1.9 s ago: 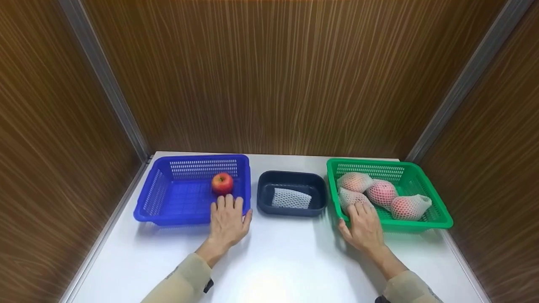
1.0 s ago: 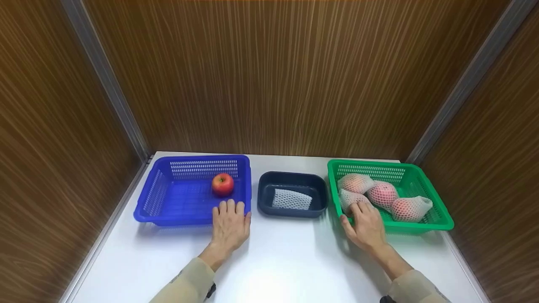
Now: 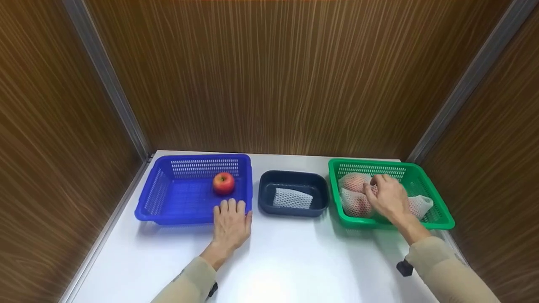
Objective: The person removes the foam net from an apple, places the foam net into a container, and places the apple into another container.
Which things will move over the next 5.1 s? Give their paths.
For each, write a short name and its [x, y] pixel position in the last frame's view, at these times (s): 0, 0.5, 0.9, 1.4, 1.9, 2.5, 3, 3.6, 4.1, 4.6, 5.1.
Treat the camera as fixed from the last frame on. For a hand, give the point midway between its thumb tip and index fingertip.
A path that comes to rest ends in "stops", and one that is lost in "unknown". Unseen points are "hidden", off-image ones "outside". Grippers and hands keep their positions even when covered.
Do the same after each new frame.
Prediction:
pinkish-red apple: [382, 193] [382, 193] [382, 193] [382, 193] [380, 191] [380, 191] [382, 184] [386, 175] [384, 171] [371, 171] [358, 174]
white foam net: [381, 192] [381, 192] [381, 192] [381, 192] [379, 191] [379, 190] [381, 184] [384, 174] [382, 171] [369, 170] [356, 174]
right hand: [373, 183] [385, 180] [386, 180] [386, 185] [386, 189] [385, 187] [387, 182] [389, 174] [386, 170] [373, 170] [359, 171]

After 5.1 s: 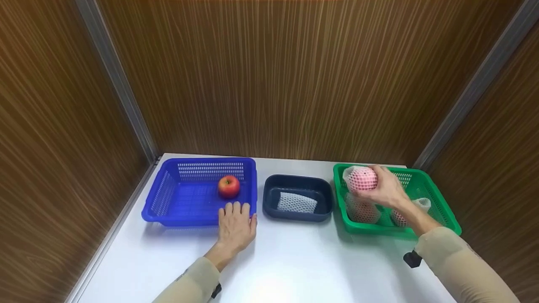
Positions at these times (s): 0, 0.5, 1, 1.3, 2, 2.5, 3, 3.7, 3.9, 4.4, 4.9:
pinkish-red apple: [363, 179] [352, 188] [339, 196] [334, 199] [323, 203] [316, 205] [311, 210] [309, 211] [304, 212] [298, 213] [294, 212]
white foam net: [360, 179] [349, 188] [337, 196] [332, 199] [321, 203] [313, 205] [309, 210] stops
left hand: [257, 211] [257, 210] [257, 210] [261, 209] [282, 204] [292, 204] [299, 204] [303, 209] stops
right hand: [364, 177] [351, 185] [340, 194] [335, 197] [323, 202] [316, 203] [310, 208] [310, 209] [309, 211] [308, 213] [308, 216]

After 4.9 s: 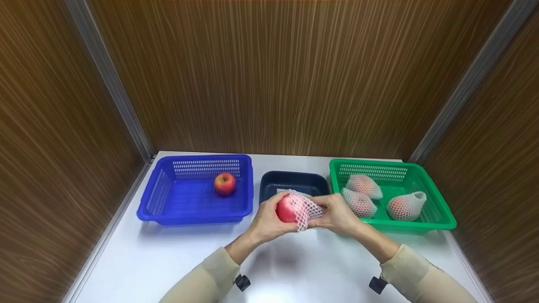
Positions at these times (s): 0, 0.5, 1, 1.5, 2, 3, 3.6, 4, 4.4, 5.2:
pinkish-red apple: [291, 209] [287, 208] [281, 207] [278, 208] [276, 209] [275, 208] stops
white foam net: [304, 209] [304, 206] [307, 205] [306, 203] [306, 194] [300, 189] [299, 188] [295, 195] stops
left hand: [302, 206] [298, 206] [294, 205] [290, 205] [287, 207] [287, 205] stops
right hand: [304, 212] [309, 210] [314, 206] [318, 200] [321, 190] [316, 183] [314, 182] [314, 196] [312, 197] [305, 196]

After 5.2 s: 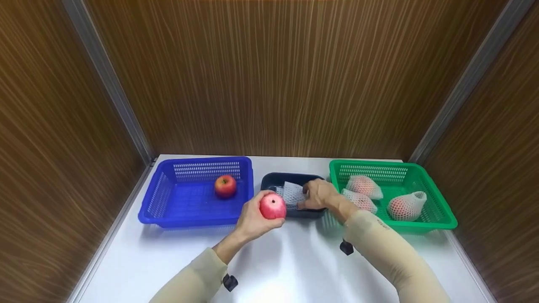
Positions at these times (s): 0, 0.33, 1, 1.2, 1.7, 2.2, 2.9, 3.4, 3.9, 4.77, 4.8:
pinkish-red apple: [273, 206] [272, 206] [269, 204] [267, 203] [259, 197] [251, 193] [226, 183] [207, 173] [195, 172] [192, 184] [193, 185]
left hand: [284, 204] [284, 204] [280, 202] [279, 200] [271, 195] [261, 190] [234, 180] [216, 171] [202, 171] [198, 183] [198, 184]
right hand: [305, 197] [305, 190] [315, 191] [318, 192] [333, 193] [345, 195] [353, 205] [353, 211] stops

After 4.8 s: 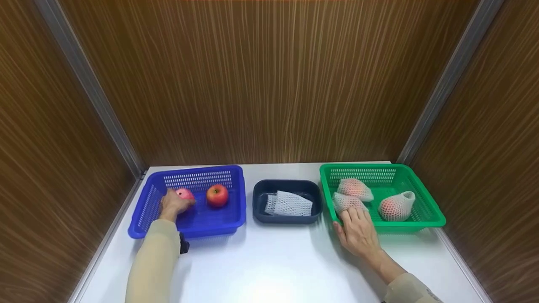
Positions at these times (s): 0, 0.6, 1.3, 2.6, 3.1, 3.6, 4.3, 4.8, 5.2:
left hand: [190, 195] [198, 197] [196, 198] [214, 183] [221, 193] [224, 207] [229, 215] [231, 219] [232, 221]
right hand: [344, 218] [344, 218] [344, 219] [344, 218] [344, 218] [344, 218] [344, 214] [353, 196] [361, 183]

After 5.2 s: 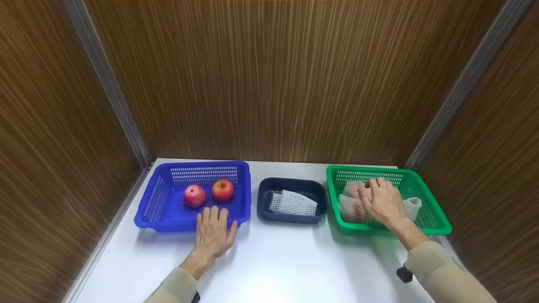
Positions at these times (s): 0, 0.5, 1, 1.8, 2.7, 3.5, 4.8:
right hand: [368, 187] [367, 180] [366, 176] [364, 177] [361, 184] unknown

